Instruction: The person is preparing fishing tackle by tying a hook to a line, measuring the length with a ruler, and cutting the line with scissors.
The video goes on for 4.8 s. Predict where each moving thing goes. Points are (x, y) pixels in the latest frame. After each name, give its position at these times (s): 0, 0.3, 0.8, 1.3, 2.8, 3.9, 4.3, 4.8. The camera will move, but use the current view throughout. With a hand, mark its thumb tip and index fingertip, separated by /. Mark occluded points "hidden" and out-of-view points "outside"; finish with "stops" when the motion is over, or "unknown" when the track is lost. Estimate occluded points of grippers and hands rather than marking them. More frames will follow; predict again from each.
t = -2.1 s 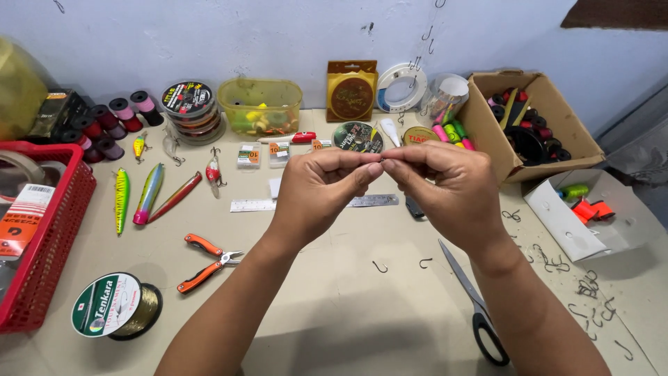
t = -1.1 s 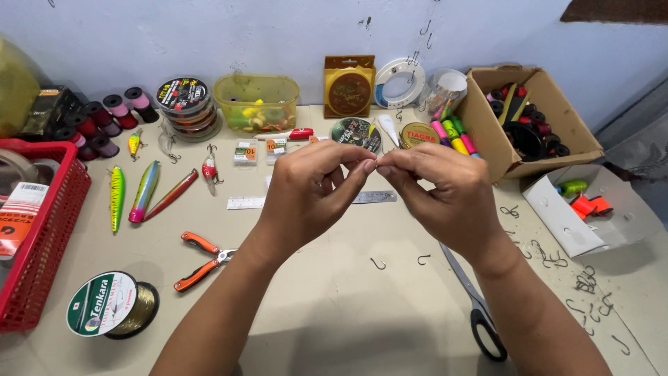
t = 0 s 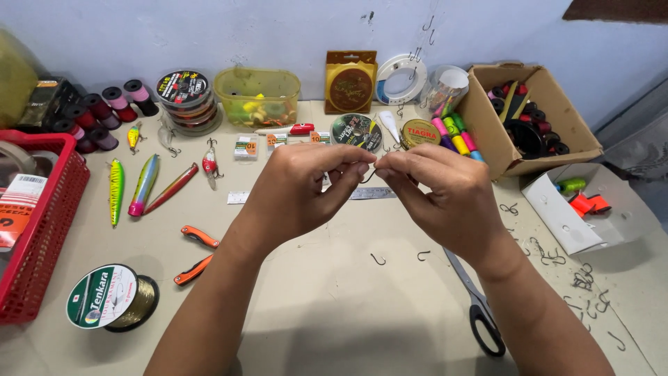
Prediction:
left hand: (359, 166)/(370, 161) (358, 165)/(370, 162) (361, 171)/(368, 170) (357, 166)/(371, 165) (359, 169)/(360, 171) (358, 156)/(361, 160) (363, 163)/(367, 171) (374, 163)/(374, 152)
right hand: (386, 164)/(378, 167) (385, 166)/(380, 168) (382, 170)/(375, 172) (384, 164)/(376, 171) (377, 170)/(377, 170) (410, 157)/(400, 135) (385, 169)/(382, 151) (387, 160)/(386, 163)

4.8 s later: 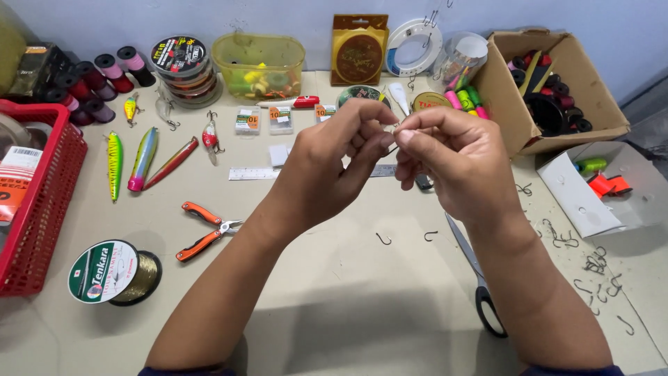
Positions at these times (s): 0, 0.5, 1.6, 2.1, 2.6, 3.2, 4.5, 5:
thin piece of fishing line: (392, 129) (396, 144) (383, 145) (381, 121) (374, 117) (364, 112) (367, 124) (366, 127)
left hand: (387, 137)/(388, 125) (395, 156)/(377, 115) (381, 151)/(347, 106) (395, 155)/(367, 110) (365, 117)/(366, 116) (356, 119)/(356, 117) (362, 126)/(360, 129) (362, 128)/(359, 128)
right hand: (401, 135)/(400, 138) (408, 130)/(404, 129) (395, 134)/(393, 127) (394, 107)/(392, 105) (383, 107)/(378, 103) (380, 112)/(377, 107) (392, 110)/(389, 114) (400, 111)/(394, 109)

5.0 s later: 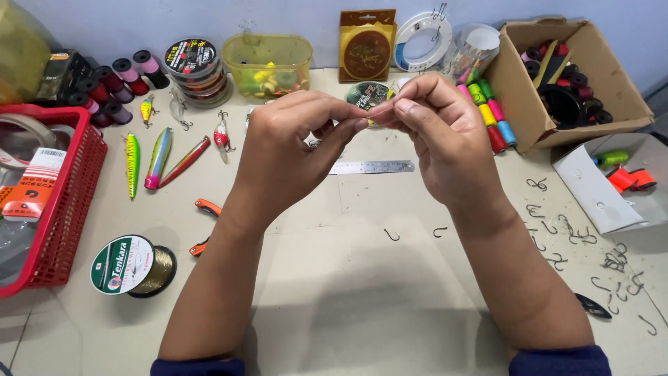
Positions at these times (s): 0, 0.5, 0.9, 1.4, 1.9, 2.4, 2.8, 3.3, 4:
small dark fishing hook: hidden hidden hidden hidden hidden hidden (356, 145) (359, 159) hidden
thin piece of fishing line: (369, 121) (392, 115) (398, 112) (372, 123) (373, 125) (387, 118) (370, 129) (373, 139) (377, 137)
left hand: (364, 122)/(361, 123) (362, 119)/(356, 122) (361, 120)/(355, 121) (362, 123)/(358, 123) (364, 126)/(358, 123) (364, 126)/(360, 126) (366, 131)/(361, 134) (371, 143)/(377, 137) (374, 138)/(371, 142)
right hand: (403, 105)/(397, 103) (417, 113)/(414, 116) (429, 109)/(424, 109) (378, 122)/(374, 107) (379, 121)/(383, 123) (396, 124)/(402, 128) (369, 136)/(370, 115) (381, 138)/(378, 139) (386, 134)/(384, 134)

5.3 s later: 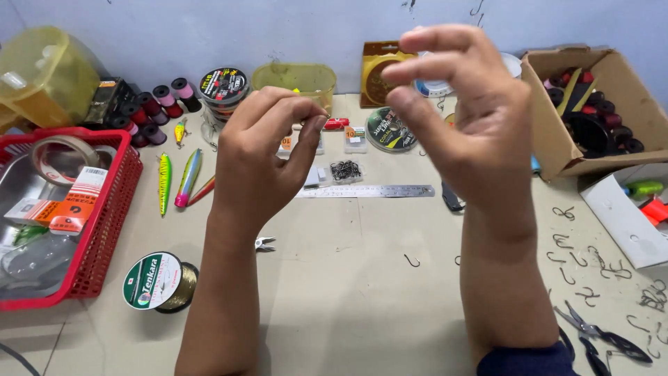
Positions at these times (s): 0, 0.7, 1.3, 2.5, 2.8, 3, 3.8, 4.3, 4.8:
thin piece of fishing line: hidden (357, 131) (359, 133) (350, 135) (349, 134) (350, 137) (347, 128) (347, 129) (336, 135)
left hand: (318, 113)/(315, 118) (344, 129)/(340, 131) (343, 130)/(337, 134) (344, 133)/(342, 133) (342, 143)/(348, 118) (341, 141)/(342, 133) (323, 126)/(323, 133) stops
right hand: (395, 87)/(392, 76) (365, 128)/(368, 127) (369, 125)/(373, 134) (355, 132)/(361, 133) (356, 133)/(361, 131) (358, 131)/(360, 135) (356, 128)/(360, 112) (357, 124)/(358, 124) (343, 133)/(346, 136)

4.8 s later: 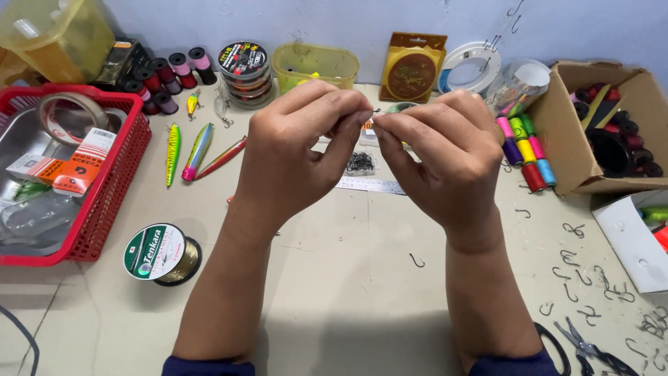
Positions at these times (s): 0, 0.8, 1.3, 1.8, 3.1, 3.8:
thin piece of fishing line: (373, 119) (399, 124) (392, 127) (378, 121) (402, 125) (385, 118)
left hand: (359, 108)/(362, 118) (384, 128)/(387, 129) (371, 119)/(385, 120) (361, 108)/(370, 115) (380, 124)/(386, 127) (364, 116)/(380, 115)
right hand: (380, 118)/(382, 122) (404, 110)/(408, 124) (390, 129)/(391, 133) (379, 123)/(384, 123) (414, 109)/(415, 113) (381, 141)/(380, 142)

